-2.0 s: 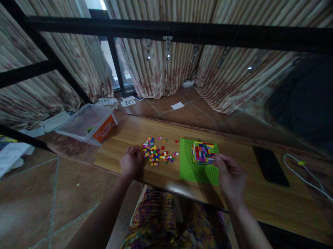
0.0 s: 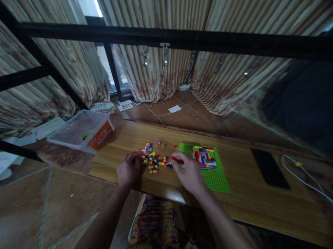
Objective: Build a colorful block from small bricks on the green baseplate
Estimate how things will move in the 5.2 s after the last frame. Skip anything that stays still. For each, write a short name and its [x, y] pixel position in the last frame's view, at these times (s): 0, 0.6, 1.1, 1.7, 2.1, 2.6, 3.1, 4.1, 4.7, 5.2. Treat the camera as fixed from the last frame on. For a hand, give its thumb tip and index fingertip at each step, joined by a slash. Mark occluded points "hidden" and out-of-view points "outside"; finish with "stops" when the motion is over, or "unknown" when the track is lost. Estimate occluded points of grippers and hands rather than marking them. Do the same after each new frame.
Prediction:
small red brick: [173, 158] [216, 160] [211, 155] [206, 153] [206, 152] hidden hidden hidden hidden hidden
right hand: [173, 160]/[170, 158] [217, 162]/[215, 159] [214, 157]/[209, 154] [210, 154]/[203, 151] [209, 154]/[204, 152] [214, 151]/[212, 149] [208, 150]/[209, 146] [204, 150]/[206, 146] [230, 161]/[226, 158] [227, 189]/[225, 181]

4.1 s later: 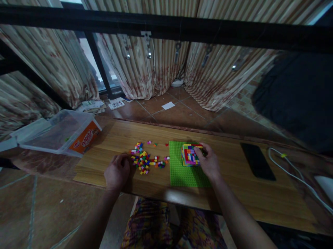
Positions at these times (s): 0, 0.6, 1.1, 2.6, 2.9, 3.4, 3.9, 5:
pile of colorful small bricks: [142, 159] [142, 159] [142, 159] [146, 162] [151, 156] [157, 156] [155, 160] [153, 155]
left hand: [126, 160]/[128, 157] [126, 159]/[127, 158] [126, 159]/[127, 157] [138, 143]/[140, 139] [146, 145]/[150, 142] [156, 142]/[156, 140] [159, 144]/[163, 146] [149, 135]/[152, 138]
right hand: [195, 147]/[198, 144] [221, 158]/[217, 155] [218, 185]/[216, 177] [170, 178]/[167, 165] [155, 150]/[159, 140] [159, 158]/[160, 146] [160, 161]/[157, 146] [169, 163]/[163, 162]

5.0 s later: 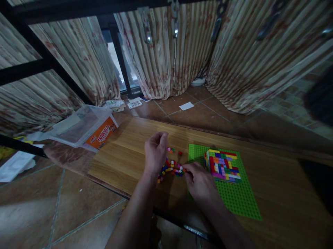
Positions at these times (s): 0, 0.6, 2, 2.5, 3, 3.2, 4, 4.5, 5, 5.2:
small pink brick: [181, 168] [181, 168] [238, 157] [235, 158] [238, 158] hidden hidden hidden hidden hidden
left hand: [167, 135]/[169, 140] [174, 138]/[176, 141] [209, 161]/[207, 155] [216, 166]/[210, 153] [215, 166]/[210, 154] [215, 166]/[209, 154] [216, 167]/[211, 155] [216, 167]/[212, 156] [207, 158]/[206, 151] [188, 144]/[188, 140]
right hand: [189, 172]/[181, 170] [184, 169]/[179, 168] [241, 160]/[236, 153] [238, 159]/[235, 153] [238, 157]/[237, 152] [244, 155]/[241, 154] [231, 154]/[229, 155] [231, 154]/[230, 155] [268, 151]/[255, 154] [238, 162]/[231, 162]

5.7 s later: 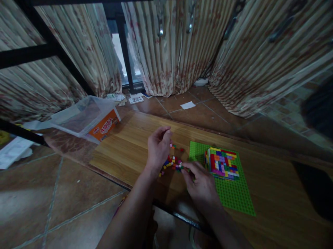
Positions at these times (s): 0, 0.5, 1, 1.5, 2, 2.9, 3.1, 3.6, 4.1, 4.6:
small dark red brick: hidden [173, 165] [174, 165] [232, 155] [239, 159] [235, 158] [235, 158] hidden hidden hidden
left hand: [172, 130]/[172, 128] [172, 133]/[172, 130] [173, 134]/[174, 131] [180, 137]/[181, 134] [206, 154]/[207, 151] [221, 169]/[215, 154] [220, 169]/[214, 154] [220, 169]/[212, 153] [193, 142]/[194, 139] [167, 130]/[168, 131]
right hand: [184, 169]/[180, 165] [175, 169]/[170, 169] [176, 168]/[172, 168] [236, 155]/[234, 154] [241, 158]/[239, 159] [237, 158]/[236, 153] [236, 158]/[236, 154] [256, 155]/[254, 156] [214, 168]/[213, 165] [185, 174]/[182, 172]

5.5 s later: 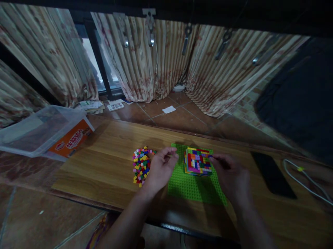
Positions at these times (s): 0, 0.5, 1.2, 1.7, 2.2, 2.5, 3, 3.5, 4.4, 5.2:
small purple brick: hidden hidden hidden hidden [158, 175] [158, 175] [156, 172] [211, 157] [205, 157] [206, 158]
left hand: [178, 155]/[179, 151] [189, 165]/[188, 158] [193, 168]/[192, 160] [191, 165]/[190, 160] [150, 139]/[151, 139] [150, 141]/[151, 140] [151, 142]/[151, 140] [169, 149]/[170, 148] [183, 161]/[186, 160] [183, 162]/[187, 160]
right hand: [211, 158]/[211, 158] [206, 158]/[203, 158] [206, 158]/[202, 159] [211, 157]/[208, 155] [167, 181]/[162, 182] [159, 179]/[159, 177] [157, 175]/[158, 177] [214, 158]/[213, 158] [208, 158]/[204, 156] [210, 153]/[211, 153]

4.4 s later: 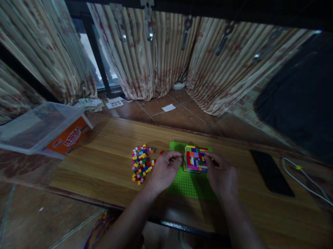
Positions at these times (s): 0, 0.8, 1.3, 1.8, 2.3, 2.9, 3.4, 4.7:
small green brick: [161, 170] [161, 170] [161, 170] [161, 170] [161, 170] [161, 170] [160, 169] [205, 155]
left hand: [182, 159]/[185, 158] [182, 160]/[186, 159] [186, 162]/[188, 162] [189, 165]/[191, 160] [174, 152]/[177, 148] [147, 137]/[149, 136] [151, 140]/[152, 138] [189, 163]/[186, 155]
right hand: [207, 156]/[203, 155] [209, 152]/[210, 151] [205, 152]/[206, 151] [203, 151]/[205, 150] [223, 149]/[219, 151] [168, 173]/[163, 170] [161, 169]/[161, 170] [208, 157]/[204, 155]

